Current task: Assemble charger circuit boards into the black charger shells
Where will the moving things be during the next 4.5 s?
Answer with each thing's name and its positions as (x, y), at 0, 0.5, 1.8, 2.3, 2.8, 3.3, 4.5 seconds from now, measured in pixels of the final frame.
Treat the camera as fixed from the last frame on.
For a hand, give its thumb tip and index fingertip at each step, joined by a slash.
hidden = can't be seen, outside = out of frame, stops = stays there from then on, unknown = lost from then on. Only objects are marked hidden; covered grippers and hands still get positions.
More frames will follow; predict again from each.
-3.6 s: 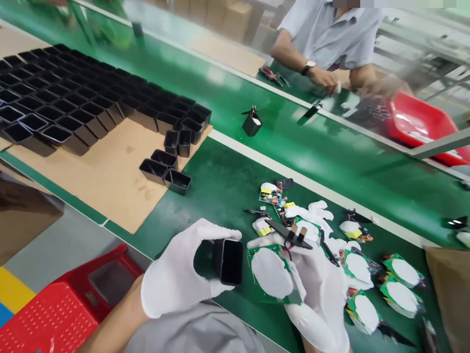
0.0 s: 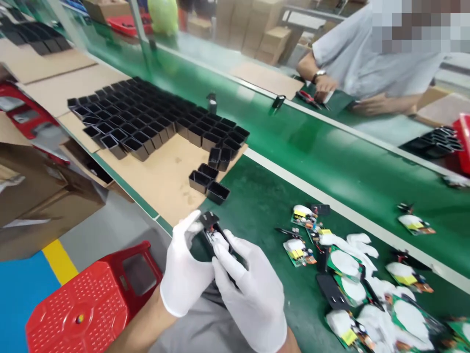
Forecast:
black charger shell: (211, 240) (162, 206) (157, 200) (158, 198) (157, 199) (154, 199) (164, 191)
circuit board with black plug cover: (217, 237) (167, 201) (163, 193) (164, 192) (163, 193) (161, 192) (173, 182)
left hand: (216, 246)/(198, 220) (170, 213)/(165, 201) (166, 207)/(160, 189) (168, 204)/(160, 190) (168, 203)/(159, 190) (168, 205)/(160, 191) (133, 241)/(129, 237)
right hand: (222, 252)/(211, 238) (180, 215)/(172, 202) (171, 202)/(166, 188) (171, 200)/(170, 191) (170, 200)/(169, 187) (170, 202)/(164, 191) (184, 195)/(183, 185)

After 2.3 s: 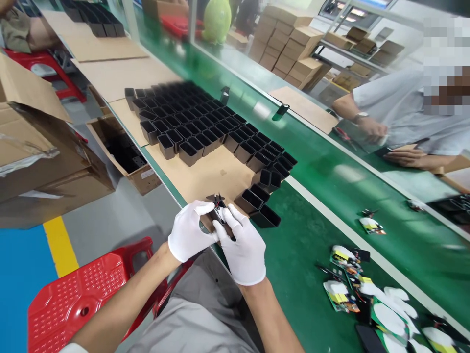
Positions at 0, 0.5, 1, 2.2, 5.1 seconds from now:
black charger shell: (217, 219) (216, 220) (214, 219) (247, 223) (313, 164)
circuit board with black plug cover: (220, 213) (219, 213) (218, 212) (251, 213) (315, 162)
black charger shell: (250, 201) (250, 201) (250, 201) hidden (247, 226)
left hand: (214, 222)/(213, 208) (215, 221)/(213, 208) (214, 223)/(213, 209) (155, 245)/(149, 239) (247, 253)/(248, 212)
right hand: (221, 221)/(221, 210) (220, 220)/(221, 206) (221, 222)/(217, 209) (258, 228)/(250, 213) unknown

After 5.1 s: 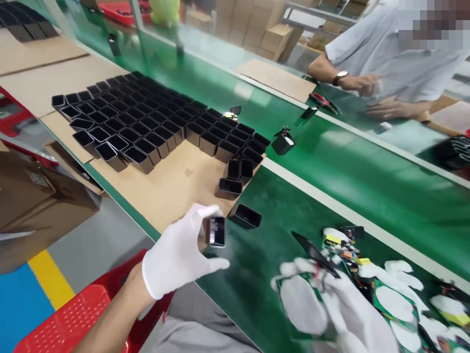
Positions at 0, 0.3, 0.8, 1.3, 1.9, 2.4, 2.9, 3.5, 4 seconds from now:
black charger shell: (214, 231) (216, 240) (211, 243) (210, 245) (208, 241) (209, 242) (211, 243) (171, 225) (172, 230)
circuit board with black plug cover: hidden (260, 246) (224, 235) (219, 235) (218, 235) (217, 235) (217, 240) (179, 218) (177, 215)
left hand: (221, 261)/(216, 213) (219, 256)/(220, 223) (211, 254)/(222, 226) (208, 253)/(221, 232) (207, 247)/(218, 239) (208, 247)/(218, 247) (202, 246)/(212, 241) (179, 226)/(172, 213) (177, 226)/(177, 213)

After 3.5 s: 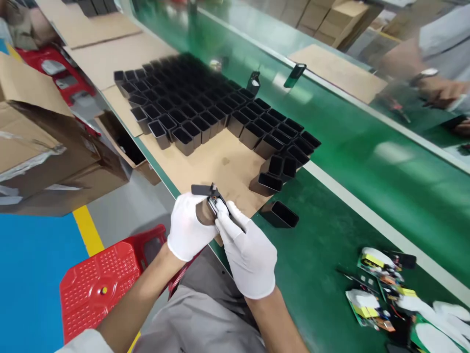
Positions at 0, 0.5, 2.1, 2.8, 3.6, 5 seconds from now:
black charger shell: (209, 209) (208, 217) (247, 220) (223, 204) (222, 206) (223, 211)
circuit board with black plug cover: (216, 204) (214, 205) (249, 206) (224, 197) (225, 201) (228, 206)
left hand: (214, 212)/(211, 198) (214, 211)/(219, 200) (209, 223)/(194, 191) (189, 225)/(187, 187) (227, 208)/(221, 205) (225, 212)/(221, 204)
right hand: (224, 222)/(218, 206) (221, 219)/(216, 206) (250, 228)/(252, 200) (231, 206)/(229, 197) (234, 213)/(234, 203) (231, 210)/(242, 202)

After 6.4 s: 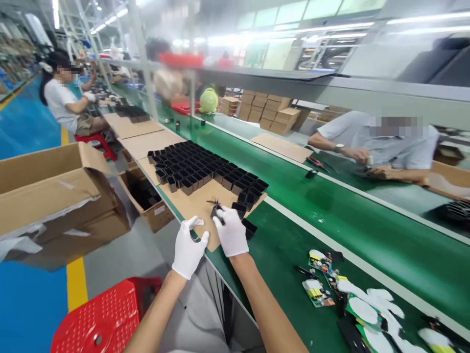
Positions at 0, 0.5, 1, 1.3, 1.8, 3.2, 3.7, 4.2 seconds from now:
black charger shell: (218, 214) (313, 205) (328, 206) stops
circuit board with black plug cover: (218, 209) (315, 202) (331, 203) stops
black charger shell: (239, 209) (239, 209) (239, 209) (238, 215) (226, 211) (256, 263) (252, 264) hidden
circuit board with black plug cover: hidden hidden hidden (331, 260) (323, 241) (280, 252) (273, 259) (272, 255)
left hand: (204, 231)/(198, 219) (213, 230)/(208, 223) (228, 220)/(223, 204) (234, 218)/(234, 209) (232, 218)/(227, 211) (253, 254)/(266, 259) (253, 252)/(263, 266) unknown
right hand: (217, 216)/(216, 211) (307, 204)/(312, 201) (335, 254)/(327, 242) (333, 273)/(322, 265) (312, 237)/(312, 241) (272, 263)/(277, 242) (264, 279)/(273, 246) (265, 275)/(275, 242)

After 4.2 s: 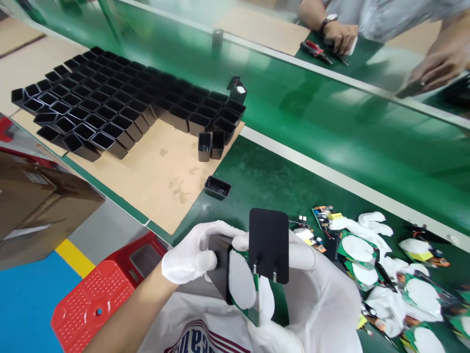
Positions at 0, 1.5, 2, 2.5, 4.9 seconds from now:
black charger shell: hidden (143, 264) (113, 274) (135, 264) (178, 274)
circuit board with black plug cover: (250, 279) (131, 266) (114, 274) (138, 264) (168, 294)
right hand: (236, 323)/(255, 256) (130, 239)/(103, 224) (137, 248)/(102, 250) (161, 242)/(118, 245) (167, 333)/(208, 202)

